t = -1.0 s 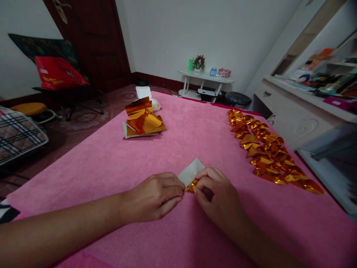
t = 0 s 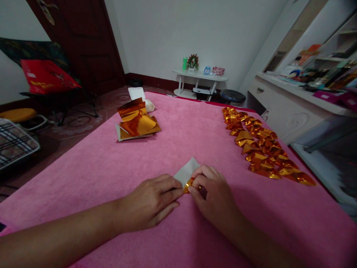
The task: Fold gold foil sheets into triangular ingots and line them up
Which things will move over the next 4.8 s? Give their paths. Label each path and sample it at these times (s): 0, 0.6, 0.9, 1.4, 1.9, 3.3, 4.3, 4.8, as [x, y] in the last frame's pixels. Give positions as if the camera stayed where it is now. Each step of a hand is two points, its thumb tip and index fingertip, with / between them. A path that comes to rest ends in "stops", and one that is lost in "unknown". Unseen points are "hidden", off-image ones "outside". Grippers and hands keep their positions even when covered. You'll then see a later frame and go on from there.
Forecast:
white-backed gold foil sheet: [187, 176] [188, 176] [187, 175] [190, 176] [192, 175] [191, 189] [192, 188] [191, 184]
left hand: [178, 204]/[189, 195] [178, 206]/[185, 197] [180, 207]/[186, 199] [180, 204]/[184, 202] [173, 193]/[181, 195] [173, 199]/[189, 196] [201, 218]/[198, 210] [197, 204]/[199, 206]
right hand: [194, 186]/[195, 192] [194, 187]/[196, 193] [194, 186]/[196, 192] [198, 191]/[193, 195] [183, 192]/[180, 203] [207, 194]/[202, 192] [212, 192]/[205, 204] [211, 195]/[202, 200]

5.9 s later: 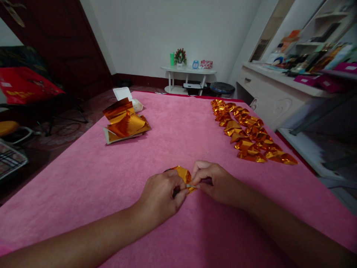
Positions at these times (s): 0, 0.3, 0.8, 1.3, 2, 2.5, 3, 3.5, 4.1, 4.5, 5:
white-backed gold foil sheet: [184, 178] [185, 178] [185, 178] [185, 179] [182, 177] [180, 178] [180, 177] [179, 176] [177, 176] [175, 180] [178, 183]
left hand: [185, 189]/[182, 195] [186, 189]/[181, 194] [187, 189]/[183, 191] [189, 190]/[190, 184] [186, 195]/[187, 192] [188, 199]/[192, 195] [191, 197]/[195, 197] [192, 198]/[194, 194] [188, 202]/[195, 196] [158, 171]/[177, 164] [161, 186]/[178, 187]
right hand: [201, 184]/[194, 190] [201, 184]/[195, 189] [200, 184]/[196, 190] [202, 184]/[195, 190] [204, 184]/[195, 189] [204, 184]/[195, 190] [203, 185]/[194, 190] [202, 186]/[192, 190] [195, 188]/[192, 191] [189, 197]/[186, 193] [195, 189]/[190, 191]

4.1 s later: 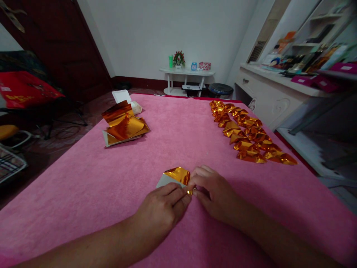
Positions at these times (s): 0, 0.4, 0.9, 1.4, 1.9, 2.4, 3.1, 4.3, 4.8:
white-backed gold foil sheet: [176, 179] [174, 182] [177, 186] [179, 188] [181, 186] [180, 186] [174, 185] [182, 186] [184, 183]
left hand: [187, 205]/[194, 199] [158, 174]/[176, 167] [161, 189]/[178, 190] [166, 193]/[178, 196] [170, 196]/[177, 196] [175, 194]/[175, 195] [165, 185]/[177, 177] [177, 203]/[181, 196] [177, 194]/[182, 189]
right hand: [194, 191]/[191, 193] [188, 199]/[186, 196] [194, 192]/[190, 193] [196, 191]/[195, 197] [196, 188]/[196, 197] [182, 200]/[186, 194] [179, 191]/[180, 195] [198, 183]/[192, 183] [198, 193]/[192, 195]

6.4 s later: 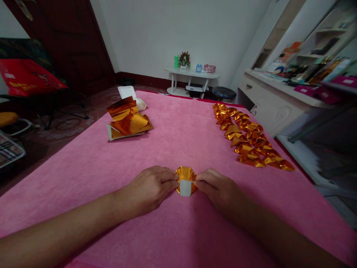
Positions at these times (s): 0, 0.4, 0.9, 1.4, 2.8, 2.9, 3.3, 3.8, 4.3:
white-backed gold foil sheet: [186, 181] [185, 179] [185, 173] [185, 173] [183, 159] [183, 160] [182, 167] [182, 173] [184, 163]
right hand: [200, 184]/[195, 189] [198, 189]/[193, 189] [200, 176]/[199, 184] [200, 176]/[202, 183] [191, 163]/[194, 166] [193, 161]/[193, 164] [190, 167]/[189, 172] [189, 168]/[186, 176] [193, 165]/[190, 169]

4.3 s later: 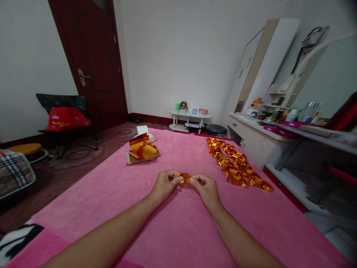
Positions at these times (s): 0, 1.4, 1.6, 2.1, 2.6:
left hand: [184, 178]/[183, 182] [184, 177]/[188, 178] [182, 175]/[183, 182] [190, 180]/[188, 188] [180, 169]/[184, 184]
right hand: [191, 180]/[189, 184] [196, 173]/[192, 177] [194, 175]/[191, 184] [189, 177]/[186, 190] [193, 176]/[195, 187]

